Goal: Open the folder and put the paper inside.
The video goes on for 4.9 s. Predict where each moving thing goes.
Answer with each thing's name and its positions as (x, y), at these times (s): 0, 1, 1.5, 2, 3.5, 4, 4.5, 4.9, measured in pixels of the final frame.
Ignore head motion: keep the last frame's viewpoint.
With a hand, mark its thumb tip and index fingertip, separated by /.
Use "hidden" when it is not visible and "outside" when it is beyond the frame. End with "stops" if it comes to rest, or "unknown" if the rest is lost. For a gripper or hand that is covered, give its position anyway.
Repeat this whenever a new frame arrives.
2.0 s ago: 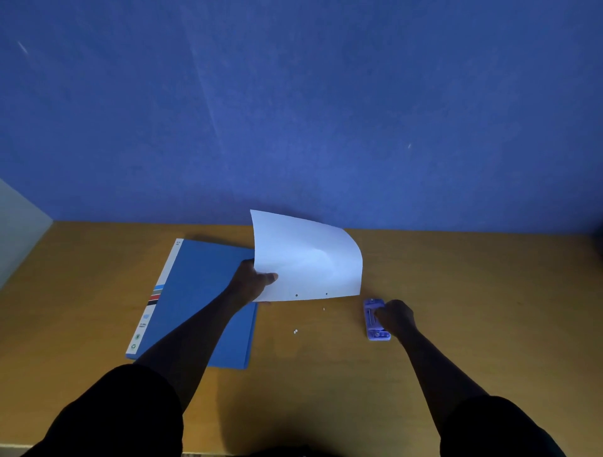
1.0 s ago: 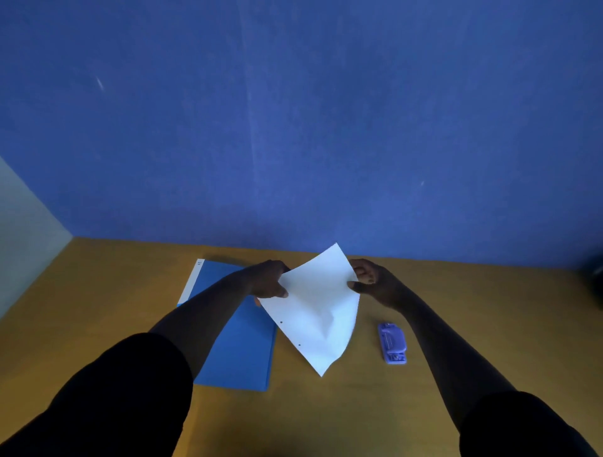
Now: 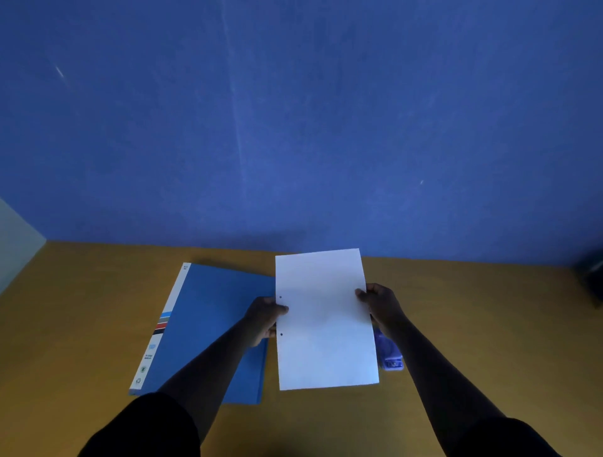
blue ring binder folder: (209, 325) (209, 325) (209, 325) (210, 332) (258, 336) (259, 331) (227, 332) (207, 333)
left hand: (288, 309)/(289, 308) (290, 325)/(283, 316) (234, 334)/(238, 323) (179, 343)/(165, 313) (229, 413)/(220, 331) (221, 402)/(207, 339) (157, 368)/(155, 387) (147, 376)/(143, 380)
right hand: (356, 293)/(353, 294) (358, 303)/(363, 306) (314, 318)/(309, 314) (254, 365)/(265, 354) (305, 359)/(307, 359) (306, 356)/(307, 364) (309, 364)/(307, 365) (310, 362)/(305, 366)

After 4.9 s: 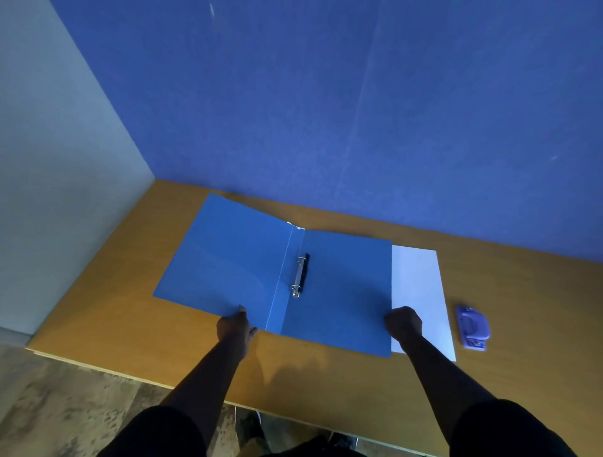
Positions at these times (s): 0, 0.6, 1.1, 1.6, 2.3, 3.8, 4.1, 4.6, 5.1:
left hand: (246, 306)/(240, 309) (248, 306)/(251, 311) (287, 286)/(292, 287) (288, 286)/(293, 288) (288, 283)/(292, 287) (290, 284)/(291, 283) (289, 286)/(292, 290) (289, 289)/(292, 281) (365, 298)/(373, 297)
right hand: (393, 324)/(390, 326) (369, 301)/(373, 294) (308, 281)/(309, 275) (303, 284)/(305, 284) (302, 280)/(304, 281) (299, 283)/(295, 287) (307, 289)/(299, 289) (311, 284)/(306, 284) (433, 315)/(430, 306)

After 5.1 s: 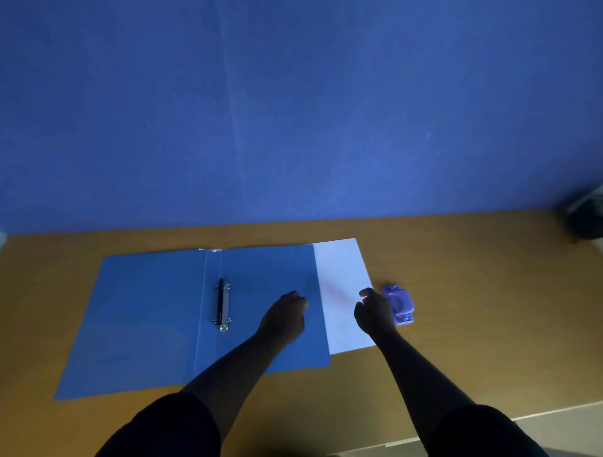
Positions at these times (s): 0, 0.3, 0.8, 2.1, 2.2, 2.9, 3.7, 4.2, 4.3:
white hole-punched paper sheets: (342, 293) (342, 293) (347, 292) (336, 281) (318, 286) (262, 305) (266, 301) stops
left hand: (296, 312)/(304, 307) (322, 320)/(325, 313) (322, 325)/(325, 306) (286, 304)/(287, 306) (268, 310)/(270, 313) (215, 329)/(218, 316) (224, 328)/(230, 307) (224, 308)/(224, 282) (225, 307)/(227, 280)
right hand: (363, 307)/(359, 297) (380, 308)/(382, 301) (367, 289)/(377, 292) (371, 285)/(374, 274) (354, 289)/(356, 280) (293, 305)/(297, 296) (297, 300)/(301, 290) stops

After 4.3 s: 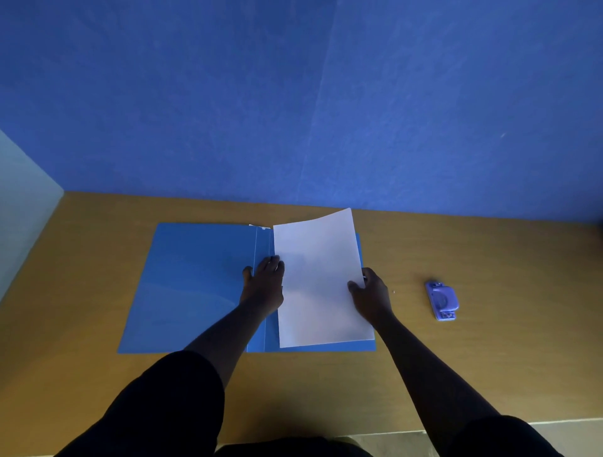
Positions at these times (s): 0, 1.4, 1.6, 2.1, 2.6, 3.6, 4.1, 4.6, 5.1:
left hand: (278, 284)/(280, 258) (258, 292)/(261, 294) (258, 288)/(261, 288) (265, 282)/(264, 285) (273, 285)/(269, 283) (265, 295)/(269, 287) (273, 293)/(267, 291) (262, 287)/(265, 286) (287, 297)/(278, 291)
right hand: (352, 281)/(353, 274) (299, 295)/(298, 280) (287, 289)/(287, 281) (285, 279)/(284, 278) (287, 284)/(286, 282) (285, 292)/(283, 286) (282, 289)/(281, 284) (282, 289)/(282, 285) (290, 285)/(284, 287)

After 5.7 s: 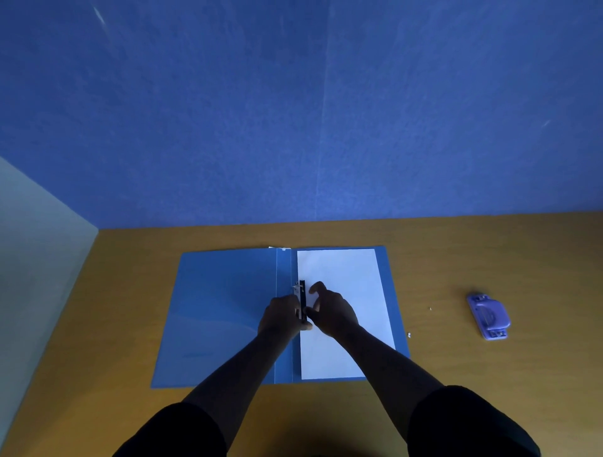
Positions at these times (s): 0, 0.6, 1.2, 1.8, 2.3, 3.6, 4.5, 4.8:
left hand: (312, 328)/(300, 313) (298, 343)/(290, 327) (300, 365)/(304, 359) (363, 323)/(356, 335) (321, 336)/(320, 336) (323, 326)/(316, 336) (310, 328)/(307, 289) (342, 317)/(338, 326)
right hand: (307, 308)/(312, 294) (365, 317)/(366, 302) (391, 340)/(396, 349) (369, 335)/(366, 331) (380, 336)/(385, 318) (378, 330)/(374, 316) (383, 317)/(380, 312) (355, 310)/(353, 310)

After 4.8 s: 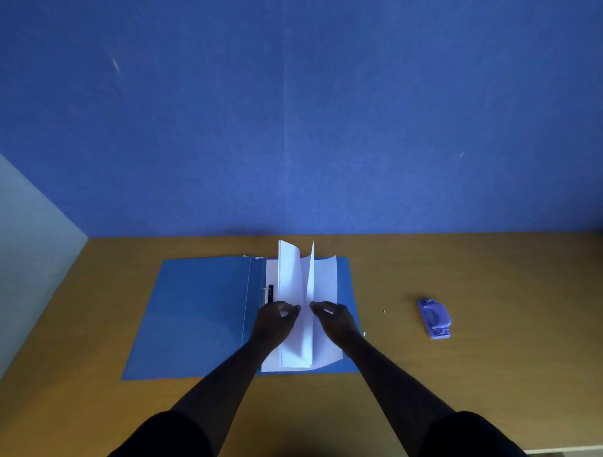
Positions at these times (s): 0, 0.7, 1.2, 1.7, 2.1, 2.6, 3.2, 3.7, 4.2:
blue ring binder folder: (245, 316) (245, 316) (245, 316) (245, 316) (245, 316) (245, 316) (243, 313) (254, 314) (305, 301)
left hand: (299, 308)/(296, 317) (253, 311)/(256, 299) (297, 305)/(289, 300) (296, 337)/(293, 321) (262, 338)/(265, 327) (212, 341)/(190, 363) (184, 364)/(182, 376) (232, 350)/(224, 336) (302, 369)/(302, 353)
right hand: (311, 303)/(312, 306) (334, 315)/(345, 303) (324, 305)/(325, 300) (342, 317)/(347, 308) (333, 328)/(330, 305) (289, 346)/(287, 315) (292, 341)/(285, 319) (296, 336)/(289, 316) (354, 291)/(346, 310)

